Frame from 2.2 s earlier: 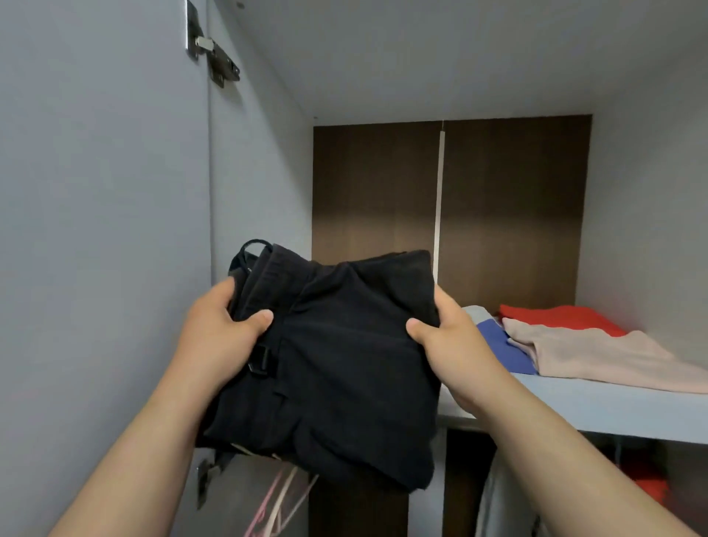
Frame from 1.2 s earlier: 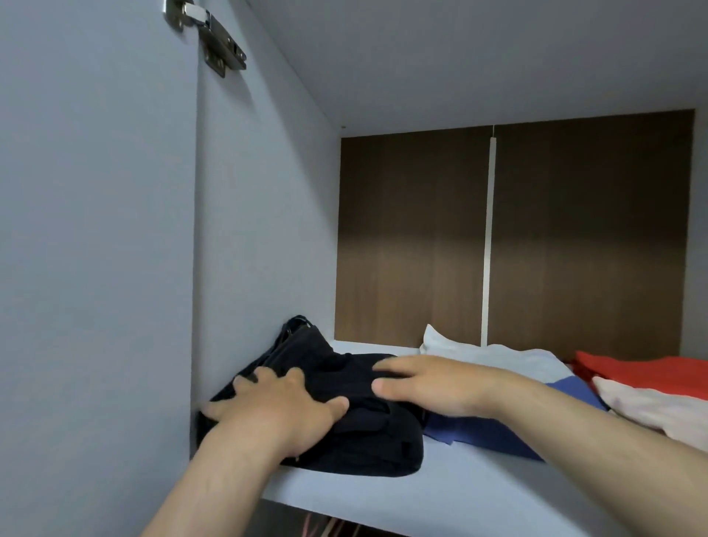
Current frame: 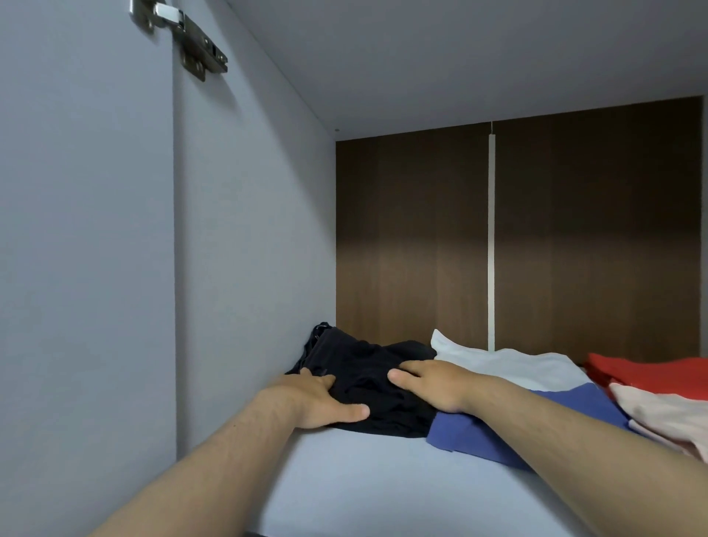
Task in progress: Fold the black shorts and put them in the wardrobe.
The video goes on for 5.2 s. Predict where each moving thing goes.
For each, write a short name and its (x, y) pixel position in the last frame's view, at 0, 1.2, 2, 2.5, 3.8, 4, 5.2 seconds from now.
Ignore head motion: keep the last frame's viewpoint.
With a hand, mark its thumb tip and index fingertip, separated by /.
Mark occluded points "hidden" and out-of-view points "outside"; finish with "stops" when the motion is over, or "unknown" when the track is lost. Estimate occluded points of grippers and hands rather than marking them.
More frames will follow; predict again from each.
black shorts: (363, 383) (375, 364) (374, 358) (374, 363) (372, 372) (373, 370) (373, 365)
left hand: (371, 407)/(338, 375) (389, 380)/(363, 361) (376, 373)/(352, 365) (372, 383)/(355, 367) (376, 360)/(360, 361) (375, 377)/(359, 364) (377, 373)/(357, 355)
right hand: (387, 371)/(396, 378) (438, 396)/(457, 393) (449, 430)/(439, 395) (380, 342)/(385, 348) (383, 363)/(389, 357) (384, 357)/(387, 360) (386, 387)/(391, 361)

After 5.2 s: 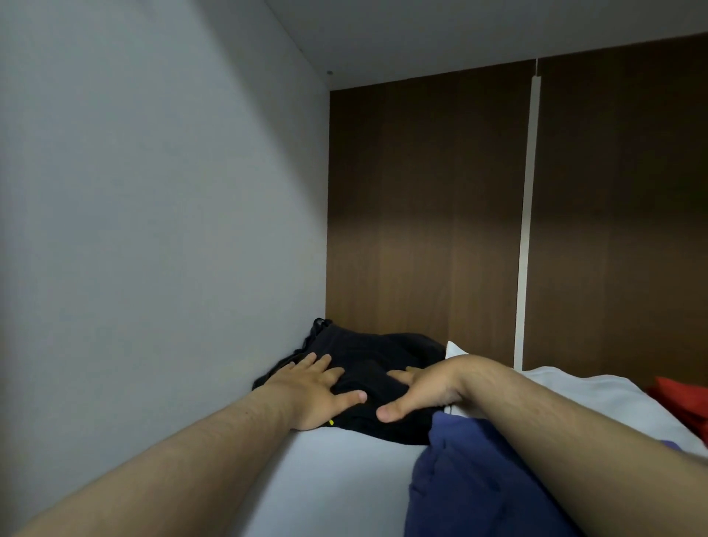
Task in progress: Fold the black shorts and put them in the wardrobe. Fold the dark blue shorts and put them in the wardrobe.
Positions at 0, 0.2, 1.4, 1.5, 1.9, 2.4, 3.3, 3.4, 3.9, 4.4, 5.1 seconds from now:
black shorts: (363, 379) (362, 379) (348, 420) (348, 420) (348, 420) hidden hidden hidden hidden hidden hidden
left hand: (365, 393)/(343, 364) (353, 391)/(336, 369) outside outside unknown
right hand: (375, 415)/(388, 372) (375, 410)/(388, 371) outside unknown

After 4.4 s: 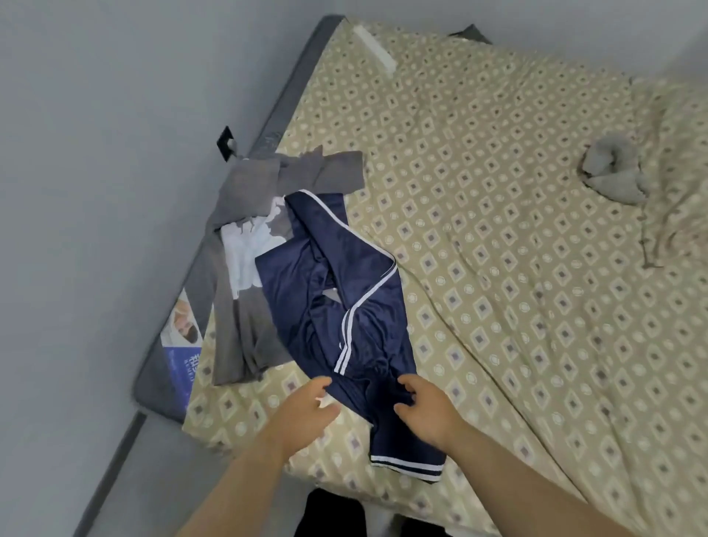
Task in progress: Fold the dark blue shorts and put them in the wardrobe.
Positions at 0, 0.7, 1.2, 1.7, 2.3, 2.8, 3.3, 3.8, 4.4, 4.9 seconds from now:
dark blue pants with white stripes: (345, 316) (349, 314) (357, 287) (584, 175) hidden hidden hidden hidden hidden hidden
left hand: (339, 401)/(330, 375) (349, 352)/(351, 354) (420, 294)/(434, 285) unknown
right hand: (397, 407)/(399, 379) (425, 383)/(435, 379) (430, 356)/(427, 331) outside unknown

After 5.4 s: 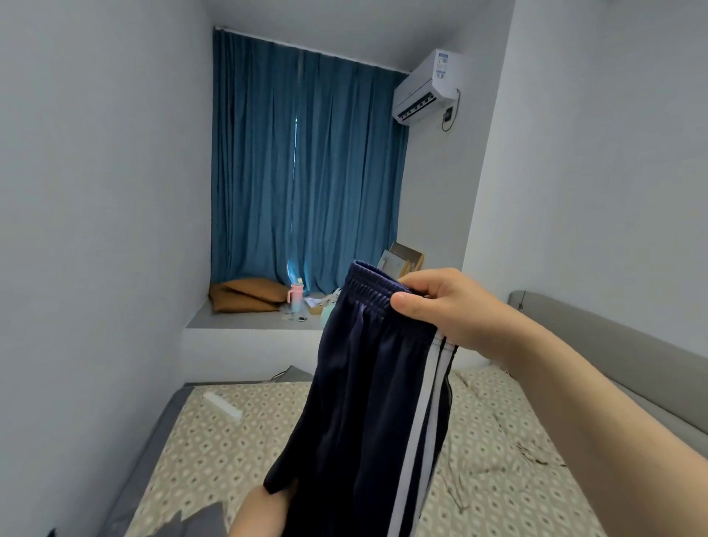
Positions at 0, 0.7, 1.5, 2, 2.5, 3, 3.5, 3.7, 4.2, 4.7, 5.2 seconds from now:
dark blue pants with white stripes: (365, 421) (348, 428) (401, 420) (356, 420) (274, 515) outside outside outside outside outside outside
left hand: (288, 479)/(281, 484) (263, 385)/(271, 372) (316, 402)/(322, 400) (273, 364)/(276, 367) (170, 435)/(177, 427) (261, 528)/(260, 519) outside outside outside outside outside
right hand: (389, 295)/(388, 312) (433, 292)/(452, 300) (459, 241)/(479, 254) (462, 265)/(458, 271) (386, 398)/(392, 408) (423, 511)/(426, 523) outside outside outside outside outside

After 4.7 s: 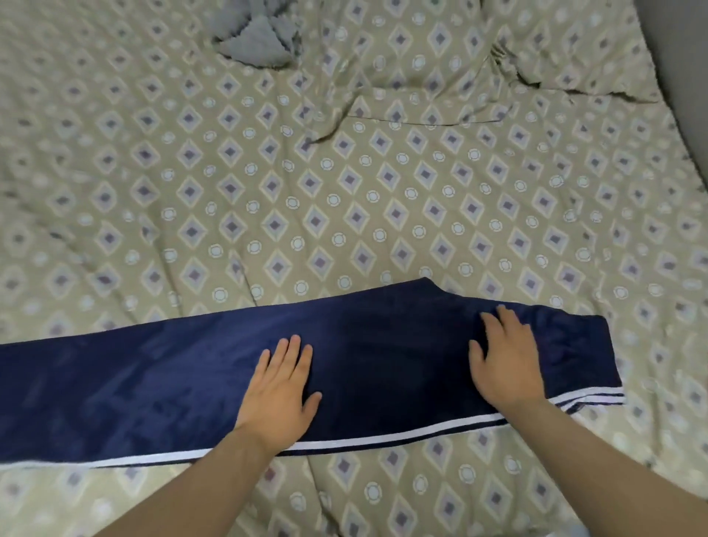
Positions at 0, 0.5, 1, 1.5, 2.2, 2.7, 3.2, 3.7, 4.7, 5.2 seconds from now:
dark blue pants with white stripes: (299, 376) (294, 374) (202, 385) (129, 413) (148, 416) (133, 429) (160, 424) (147, 434) (216, 401) (205, 403)
left hand: (316, 388)/(301, 345) (127, 404)/(106, 371) outside (67, 435)/(71, 440) outside outside outside outside outside outside/(8, 477)
right hand: (476, 346)/(487, 323) (239, 395)/(263, 349) (206, 397)/(235, 350) (31, 398)/(64, 400) (166, 393)/(174, 385) (48, 449)/(46, 435) (136, 367)/(146, 352) (142, 479)/(130, 499) (202, 311)/(207, 316) (196, 464)/(212, 435)

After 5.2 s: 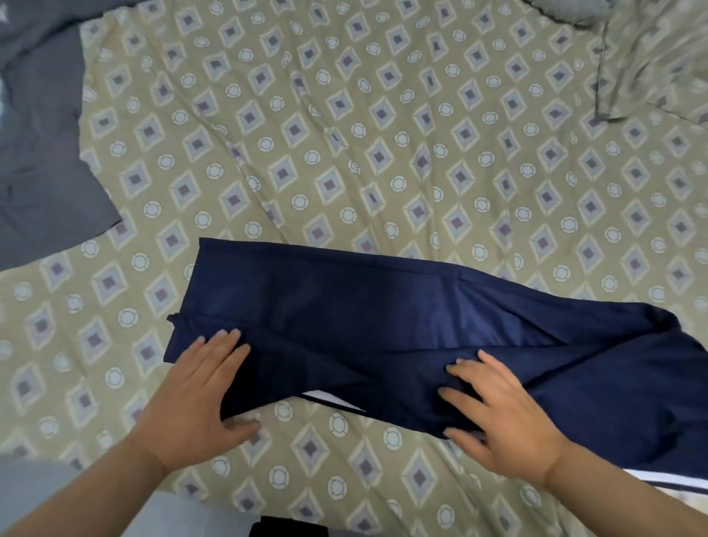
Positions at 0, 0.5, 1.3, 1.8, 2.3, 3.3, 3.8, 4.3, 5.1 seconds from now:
dark blue pants with white stripes: (465, 360) (455, 364) (432, 349) (411, 352) (385, 352) (522, 375) (552, 375) (571, 378) (471, 360)
left hand: (258, 425)/(245, 358) (216, 291)/(222, 286) (193, 307)/(185, 322) (94, 299)/(104, 294) (156, 296)/(161, 293) (569, 390)/(589, 367) (540, 385)/(497, 332) (565, 428)/(555, 351) (417, 331)/(413, 333)
right hand: (445, 418)/(444, 392) (474, 307)/(489, 324) (353, 373)/(357, 334) (415, 369)/(427, 329) (445, 369)/(472, 325) (615, 396)/(599, 388) (706, 401)/outside outside (488, 343)/(477, 326)

